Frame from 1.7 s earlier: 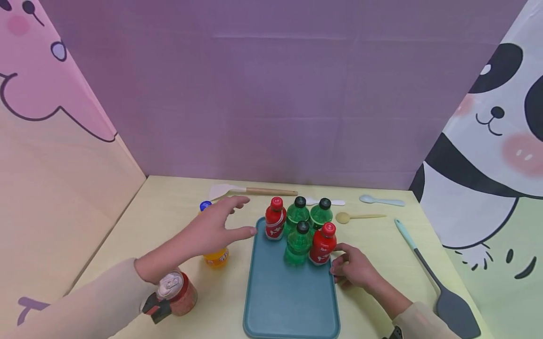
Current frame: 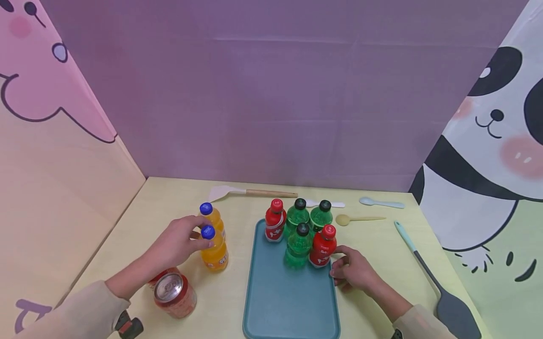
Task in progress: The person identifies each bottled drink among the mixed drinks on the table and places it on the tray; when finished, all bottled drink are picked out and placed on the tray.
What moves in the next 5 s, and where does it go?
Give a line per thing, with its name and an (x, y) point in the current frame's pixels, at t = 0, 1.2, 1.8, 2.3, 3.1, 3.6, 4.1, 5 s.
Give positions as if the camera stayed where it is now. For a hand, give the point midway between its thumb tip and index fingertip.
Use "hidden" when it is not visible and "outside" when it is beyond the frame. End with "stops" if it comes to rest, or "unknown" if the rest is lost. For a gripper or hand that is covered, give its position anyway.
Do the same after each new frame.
orange soda bottle with blue cap: (214, 250) (262, 245) (267, 246) stops
left hand: (207, 236) (258, 230) (266, 230) (254, 222) (207, 209) (205, 212) (205, 217) unknown

